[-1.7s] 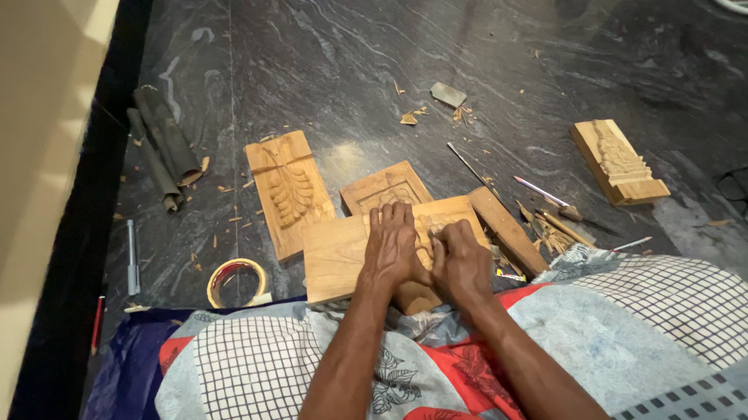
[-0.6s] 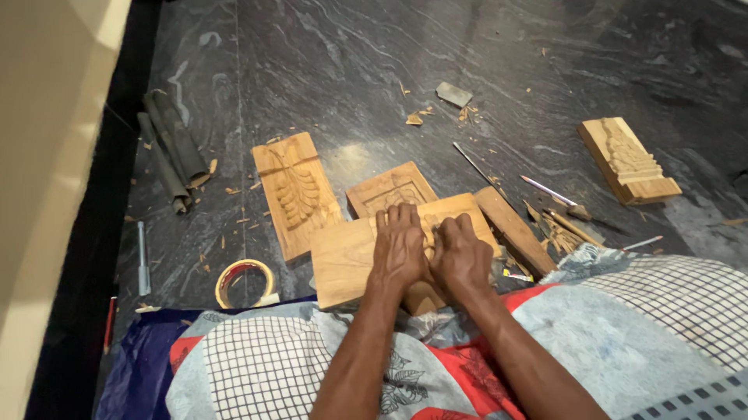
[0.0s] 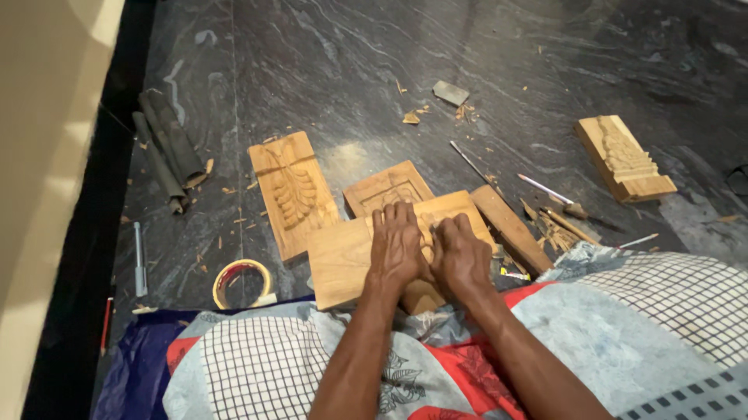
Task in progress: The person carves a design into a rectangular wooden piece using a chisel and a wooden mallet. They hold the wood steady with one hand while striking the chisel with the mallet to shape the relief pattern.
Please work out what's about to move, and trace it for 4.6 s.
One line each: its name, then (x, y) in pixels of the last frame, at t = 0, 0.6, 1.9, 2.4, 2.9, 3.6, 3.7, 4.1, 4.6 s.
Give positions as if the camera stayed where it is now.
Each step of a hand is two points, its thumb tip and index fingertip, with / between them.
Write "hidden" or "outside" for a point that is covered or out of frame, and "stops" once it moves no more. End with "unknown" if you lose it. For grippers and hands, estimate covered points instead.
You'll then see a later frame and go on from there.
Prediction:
small folded sandpaper piece: (435, 228) (439, 233) (460, 241) hidden hidden hidden (456, 233) (462, 241) (469, 252)
left hand: (435, 260)/(412, 211) (423, 242)/(414, 201) (435, 283)/(413, 213) stops
right hand: (435, 238)/(440, 237) (433, 237)/(439, 234) (466, 243)/(470, 239) (446, 244)/(446, 247) (438, 226)/(438, 223) (456, 251)/(454, 247) (455, 232)/(456, 229) (443, 239)/(446, 238) (470, 252)/(466, 250)

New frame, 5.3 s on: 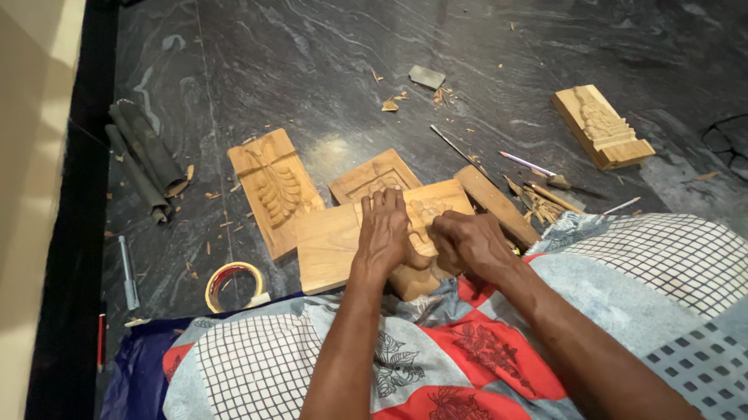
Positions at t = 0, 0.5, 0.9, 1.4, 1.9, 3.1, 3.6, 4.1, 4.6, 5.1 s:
light wooden plank with carved figure: (387, 236) (390, 235) (391, 232) (389, 230) (387, 239) (383, 236) (388, 237) (391, 239) (392, 237) (365, 219)
small folded sandpaper piece: (470, 219) (483, 211) (483, 198) (464, 205) (463, 208) (444, 226) (484, 210) (474, 208) (469, 204) (462, 209)
left hand: (424, 264)/(399, 193) (424, 260)/(397, 195) (432, 255)/(389, 178) (394, 276)/(375, 205) (389, 253)/(360, 226) (423, 268)/(388, 201) (432, 266)/(409, 201) (454, 260)/(431, 219) (430, 264)/(394, 202) (392, 249)/(366, 186)
right hand: (439, 241)/(440, 237) (492, 214)/(488, 207) (490, 203)/(485, 196) (479, 204)/(471, 198) (475, 212)/(470, 205) (445, 229)/(445, 222) (495, 214)/(496, 208) (483, 210)/(481, 206) (479, 211)/(472, 206) (475, 217)/(467, 213)

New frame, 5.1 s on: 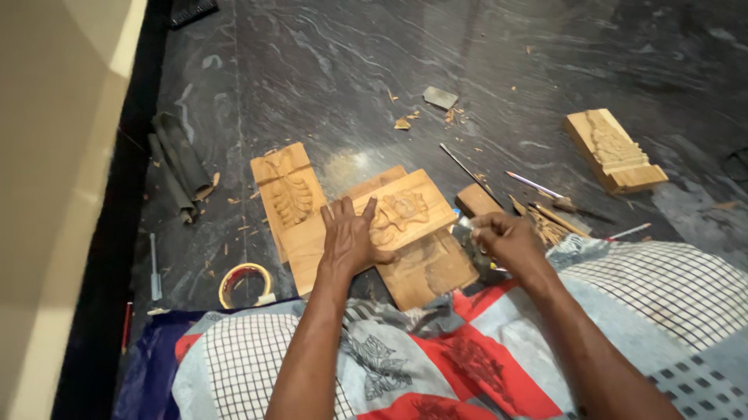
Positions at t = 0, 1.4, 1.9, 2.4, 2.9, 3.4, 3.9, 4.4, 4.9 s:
light wooden plank with carved figure: (369, 231) (361, 233) (271, 183) (318, 198) (437, 174) (397, 249) (381, 265) (379, 264) (383, 270)
thick wooden block with framed outline design: (418, 254) (418, 254) (405, 233) (452, 190) (483, 188) stops
light purple pencil: (534, 186) (534, 186) (534, 186) (552, 163) (586, 158) stops
long thin metal tool: (464, 167) (464, 167) (464, 167) (485, 145) (528, 145) stops
carving tool with light wooden handle: (561, 222) (561, 222) (561, 222) (571, 211) (586, 212) (605, 214) stops
left hand: (394, 261)/(372, 199) (376, 271)/(356, 199) (312, 203)/(251, 181) (357, 223)/(300, 181) (462, 220)/(416, 154) (410, 289)/(396, 215) (389, 303)/(374, 234) (405, 309)/(395, 260) (438, 301)/(417, 256)
right hand: (478, 232)/(471, 228) (460, 257)/(459, 238) (370, 274)/(400, 225) (426, 218)/(450, 180) (533, 183)/(536, 188) (478, 214)/(484, 220) (444, 251)/(446, 252) (499, 203)/(487, 207) (505, 199)/(492, 207)

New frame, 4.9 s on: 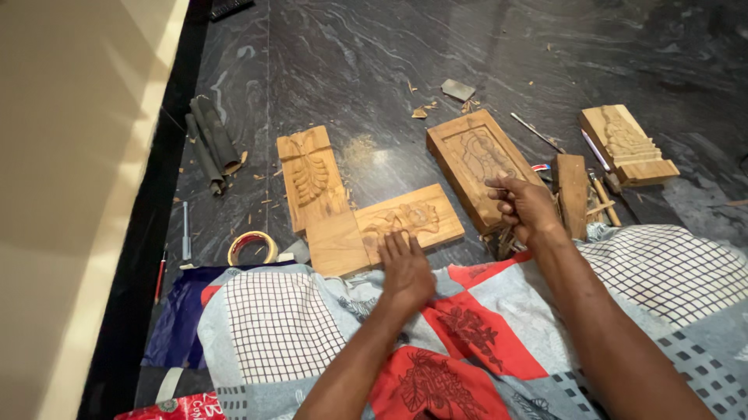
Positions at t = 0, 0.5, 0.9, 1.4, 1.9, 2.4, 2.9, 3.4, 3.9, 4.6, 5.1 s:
light wooden plank with carved figure: (385, 231) (380, 231) (377, 223) (381, 221) (376, 216) stops
wooden mallet: (572, 196) (572, 196) (572, 196) (572, 196) (572, 196) (559, 186) (563, 184) (648, 124) (705, 110) (509, 136) (443, 192)
small metal chisel: (496, 190) (486, 196) (478, 200) (467, 219) (426, 226) (397, 202) (400, 212) (389, 208) (403, 206) (413, 205) (415, 208)
left hand: (435, 269)/(418, 226) (418, 254)/(388, 204) (410, 226)/(388, 194) (427, 242)/(421, 215) (431, 232)/(436, 231) (406, 210)/(407, 207) (411, 214)/(410, 213) (397, 208)/(397, 207) (413, 212)/(410, 214) (420, 213)/(412, 212) (419, 216)/(416, 208)
right hand: (503, 179)/(490, 187) (511, 201)/(505, 199) (478, 206)/(478, 205) (463, 218)/(467, 220) (439, 226)/(441, 214) (561, 204)/(567, 197) (562, 205)/(555, 202) (648, 130)/(632, 134) (684, 120)/(682, 129) (491, 192)/(517, 153) (476, 230)/(468, 177)

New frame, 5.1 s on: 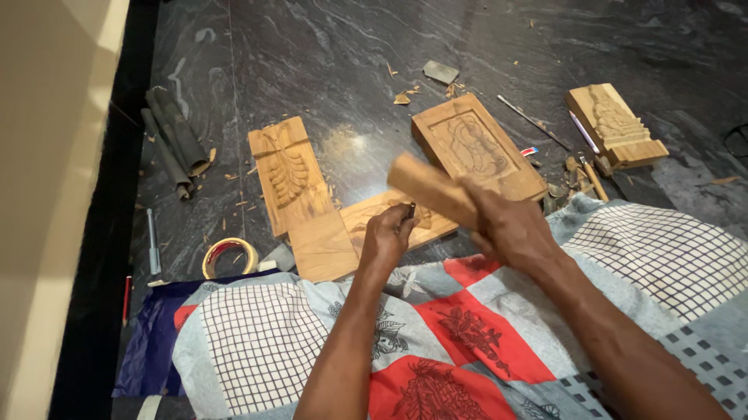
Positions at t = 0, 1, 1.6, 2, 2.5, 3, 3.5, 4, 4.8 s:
wooden mallet: (442, 195) (494, 147) (488, 146) (479, 154) (471, 160) (441, 192) (437, 197) (468, 170) (461, 173)
small metal chisel: (411, 211) (376, 200) (403, 205) (406, 204) (406, 205) (410, 206) (410, 210) (380, 197) (403, 204)
left hand: (416, 220)/(412, 212) (388, 204)/(391, 203) (412, 211)/(406, 215) (414, 213)/(406, 215) (414, 214)/(406, 214) (416, 216)/(408, 212) (414, 219)/(409, 215) (387, 197)/(389, 198) (412, 211)/(405, 214)
right hand: (478, 234)/(468, 178) (494, 207)/(522, 145) (491, 200)/(514, 137) (483, 205)/(508, 142) (479, 213)/(501, 151) (472, 230)/(469, 171) (473, 234)/(461, 180) (482, 218)/(494, 157) (476, 221)/(487, 160)

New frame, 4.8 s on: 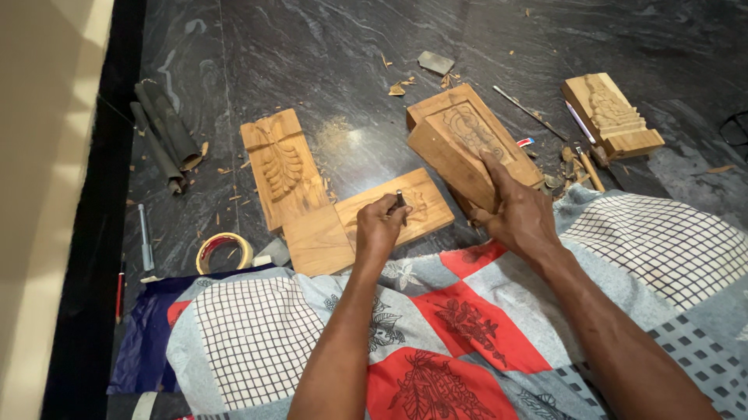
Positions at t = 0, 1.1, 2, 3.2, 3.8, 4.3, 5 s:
wooden mallet: (458, 168) (462, 159) (457, 164) (449, 167) (445, 173) (425, 192) (457, 171)
small metal chisel: (400, 199) (377, 192) (398, 206) (381, 198) (395, 209) (400, 215) (381, 212)
left hand: (408, 207)/(402, 210) (378, 191)/(381, 191) (407, 212)/(404, 216) (389, 206)/(392, 201) (399, 216)/(404, 213) (404, 224)/(408, 216) (387, 218)/(392, 215)
right hand: (473, 217)/(485, 154) (477, 210)/(491, 148) (471, 213)/(486, 149) (472, 215)/(475, 154) (472, 221)/(474, 156) (459, 228)/(444, 175) (478, 216)/(482, 155)

